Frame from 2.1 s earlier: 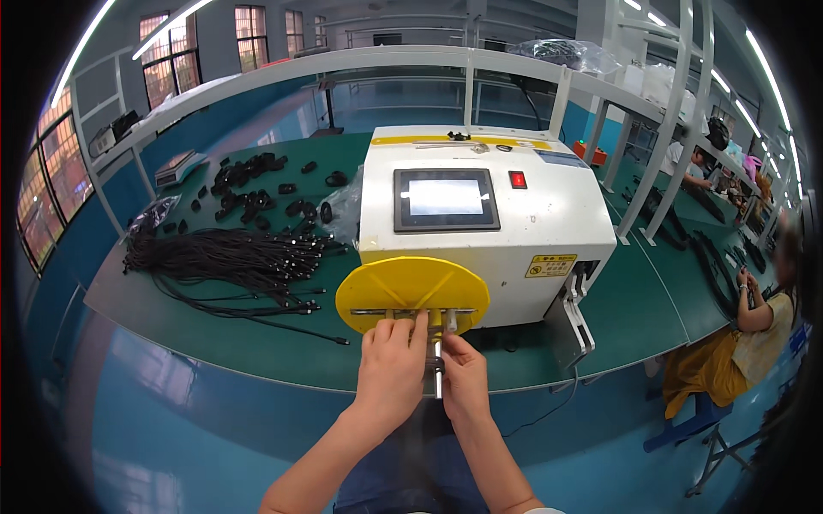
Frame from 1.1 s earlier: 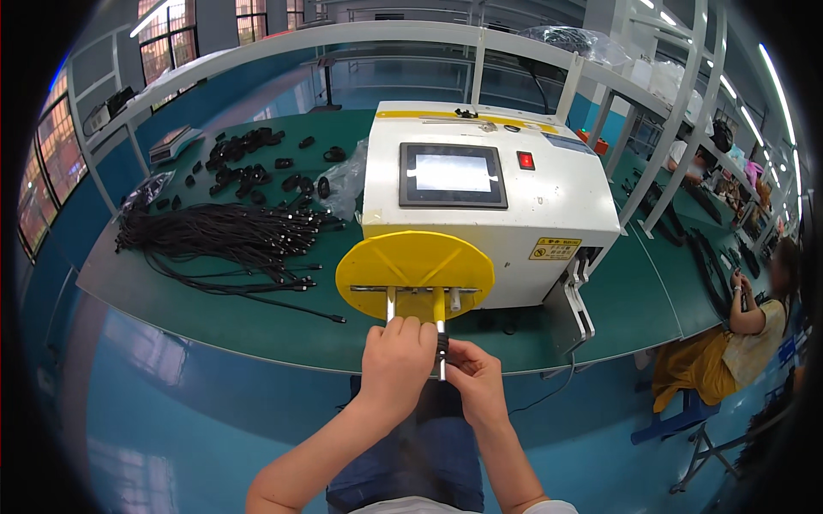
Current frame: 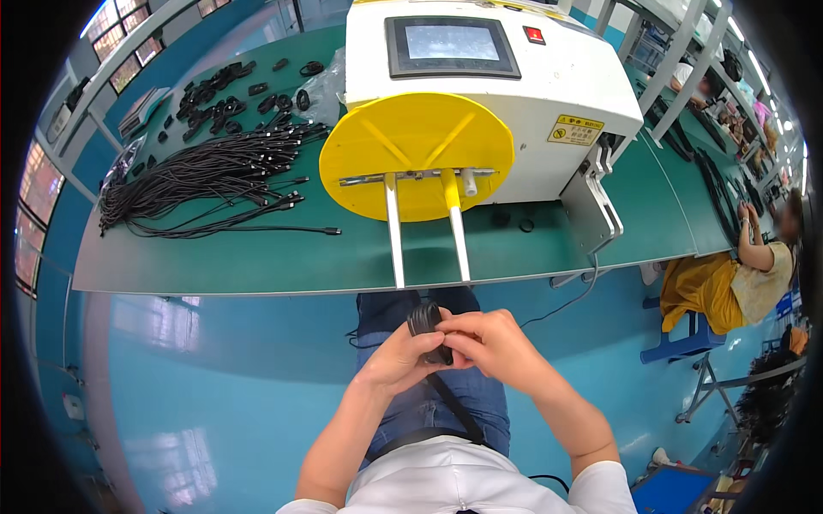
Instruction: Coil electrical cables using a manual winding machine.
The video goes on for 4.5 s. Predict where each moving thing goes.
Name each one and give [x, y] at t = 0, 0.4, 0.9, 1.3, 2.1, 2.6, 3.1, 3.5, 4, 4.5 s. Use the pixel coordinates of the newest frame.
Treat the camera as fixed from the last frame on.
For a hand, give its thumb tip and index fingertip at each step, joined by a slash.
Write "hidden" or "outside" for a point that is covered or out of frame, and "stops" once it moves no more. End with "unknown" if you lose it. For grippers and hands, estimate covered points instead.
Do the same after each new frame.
coiled black cable: [428, 329] [428, 339] [428, 334] [445, 319] [419, 333] [421, 330] [428, 352] [430, 342] [421, 332] [433, 330]
small black band: [526, 225] [526, 225] [526, 225] [498, 263] [474, 310] [464, 314] [462, 331] [453, 332] [430, 332] hidden
left hand: [442, 333]/[455, 323] [451, 349]/[468, 342] [448, 350]/[446, 336] [457, 338]/[461, 310] [442, 367]/[460, 326] [440, 360]/[459, 301] [442, 383]/[466, 352] [424, 355]/[423, 329] [428, 350]/[415, 321] [451, 353]/[435, 319]
right hand: [451, 340]/[442, 334] [444, 352]/[439, 351] [524, 263]/[521, 257] [513, 262]/[514, 257] [480, 307]/[474, 310] [471, 319]/[474, 322] [467, 321]/[462, 327] [473, 339]/[458, 338] [431, 336]/[429, 327] [445, 325]/[435, 325]

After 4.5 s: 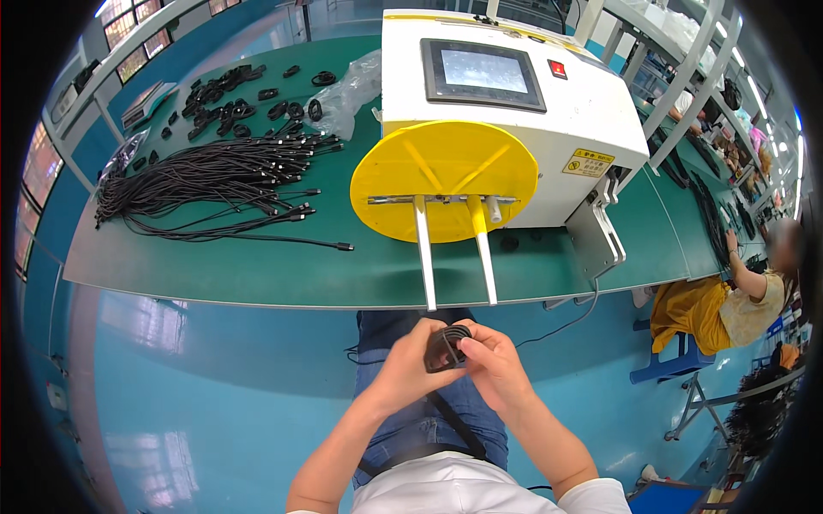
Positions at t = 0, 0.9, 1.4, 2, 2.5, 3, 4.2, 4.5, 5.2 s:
coiled black cable: [446, 348] [455, 350] [476, 364] [483, 382] [498, 364] [509, 383] [486, 356] [488, 364] [445, 345]
left hand: [462, 370]/[447, 337] [465, 367]/[461, 321] [446, 374]/[468, 333] [437, 340]/[464, 361] [475, 381]/[466, 327] [476, 402]/[465, 357] [430, 321]/[454, 326] [422, 322]/[447, 328] [384, 312]/[422, 312]
right hand: [460, 344]/[449, 344] [466, 356]/[458, 347] [460, 385]/[452, 368] [469, 343]/[460, 323] [476, 327]/[471, 305] [481, 336]/[475, 312] [451, 347]/[451, 338] [452, 356]/[458, 352] [467, 347]/[459, 321]

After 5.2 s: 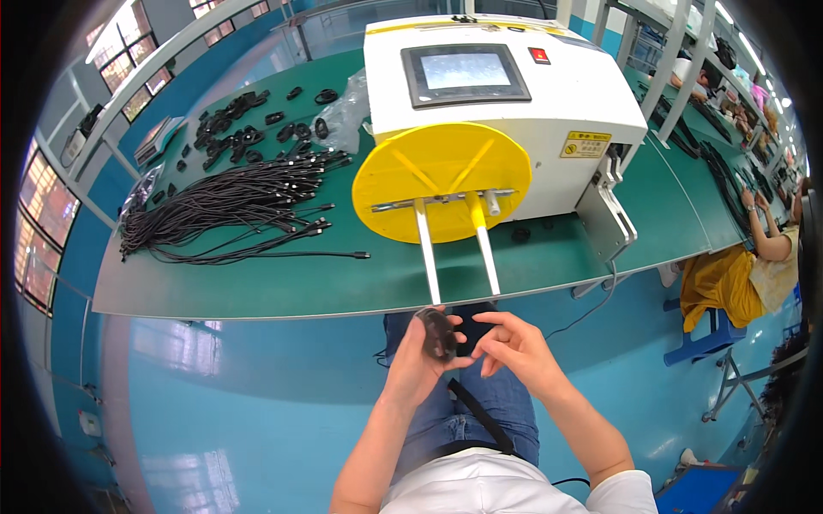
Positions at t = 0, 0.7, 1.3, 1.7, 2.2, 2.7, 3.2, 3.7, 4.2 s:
coiled black cable: [438, 335] [385, 313] [378, 287] [352, 252] [280, 149] stops
long black cable: [255, 254] [255, 254] [255, 254] [255, 254] [255, 254] [266, 274] [247, 291] [310, 267] [303, 291]
left hand: [401, 314]/[439, 311] [357, 292]/[395, 303] [382, 297]/[376, 267] [355, 255]/[352, 230] [340, 182]/[331, 171] [372, 295]/[361, 286] [413, 310]/[424, 294] [406, 208]/[407, 197] [387, 205]/[387, 198]
right hand: [484, 342]/[475, 317] [471, 342]/[463, 321] [463, 320]/[454, 306] [456, 301]/[448, 292] [457, 307]/[446, 299] [436, 326]/[425, 307] [588, 311]/[591, 292] [483, 235]/[486, 230] [484, 220]/[487, 214]

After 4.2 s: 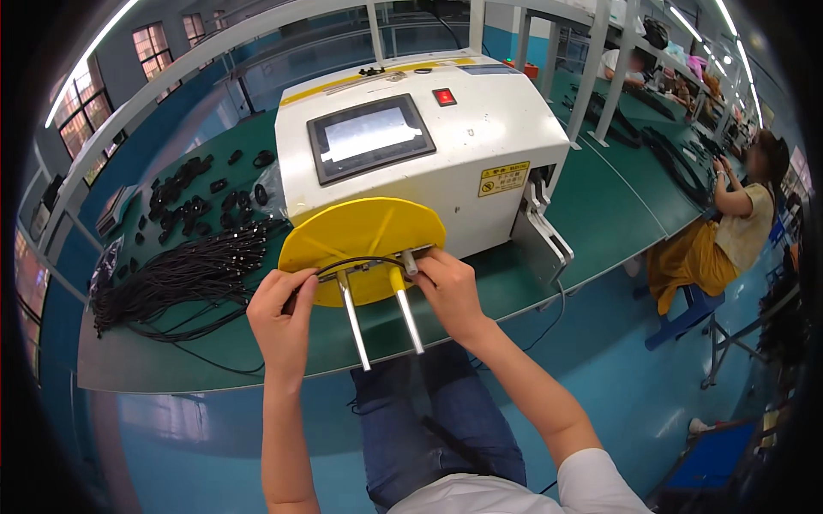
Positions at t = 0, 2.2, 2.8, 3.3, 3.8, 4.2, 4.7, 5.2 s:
long black cable: [257, 368] [284, 334] [327, 334] [371, 313] [378, 315] [372, 314] [373, 307] [377, 286]
left hand: [315, 282]/[313, 275] [285, 339]/[286, 331] [302, 346]/[301, 328] [359, 349]/[365, 327] [387, 359]/[396, 335] [359, 367]/[322, 327] [397, 355]/[392, 340] [396, 340]/[395, 295]
right hand: [414, 274]/[414, 269] [456, 287]/[451, 281] [460, 296]/[453, 289] [455, 307]/[448, 301] [431, 341]/[422, 327] [412, 341]/[408, 335] [418, 337]/[412, 327] [430, 342]/[423, 335]

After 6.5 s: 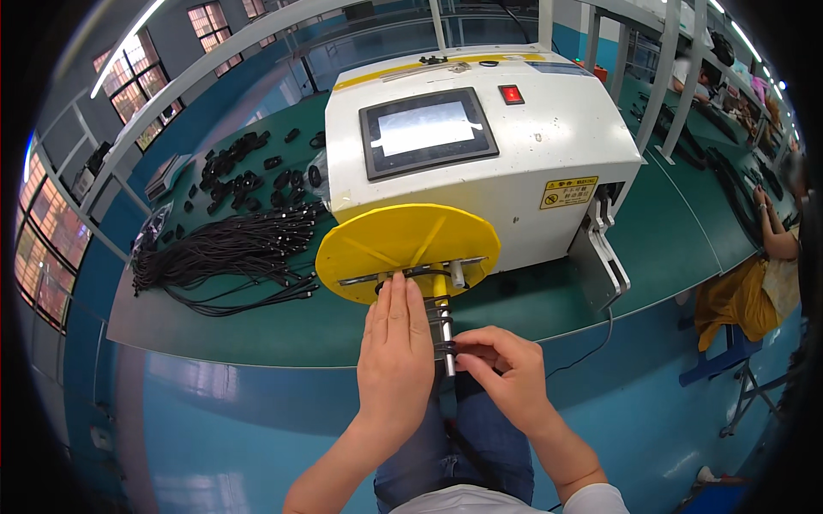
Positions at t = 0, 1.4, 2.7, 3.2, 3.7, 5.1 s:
left hand: [412, 332]/[410, 285] [408, 334]/[411, 304] [391, 342]/[383, 331] [402, 350]/[394, 334] [407, 346]/[394, 338] [430, 318]/[423, 307]

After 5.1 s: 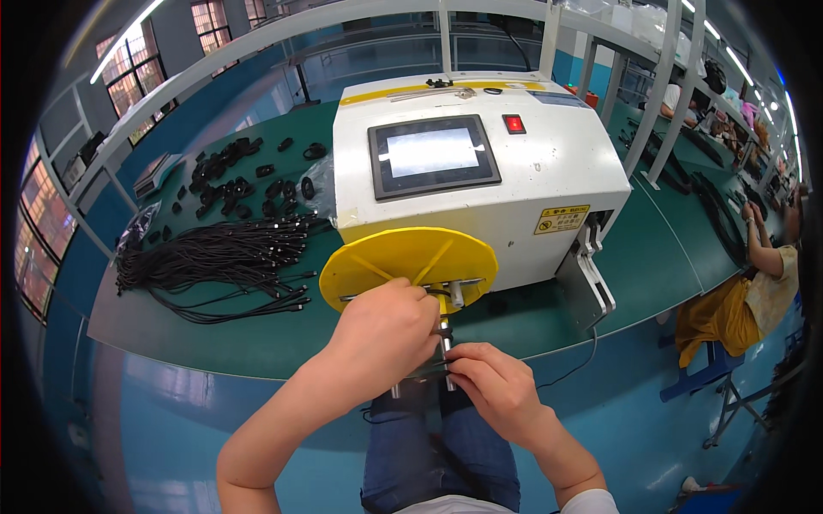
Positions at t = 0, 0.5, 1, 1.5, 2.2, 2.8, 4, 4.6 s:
long black cable: [442, 333] [446, 352] [419, 338] [422, 338] [426, 337] [428, 338] [422, 337] [441, 334]
left hand: [428, 334]/[422, 324] [441, 351]/[446, 342] [392, 363]/[393, 353] [387, 383]/[383, 373] [387, 347]/[397, 337] [390, 349]/[402, 339] [406, 400]/[350, 336] [420, 339]/[419, 291]

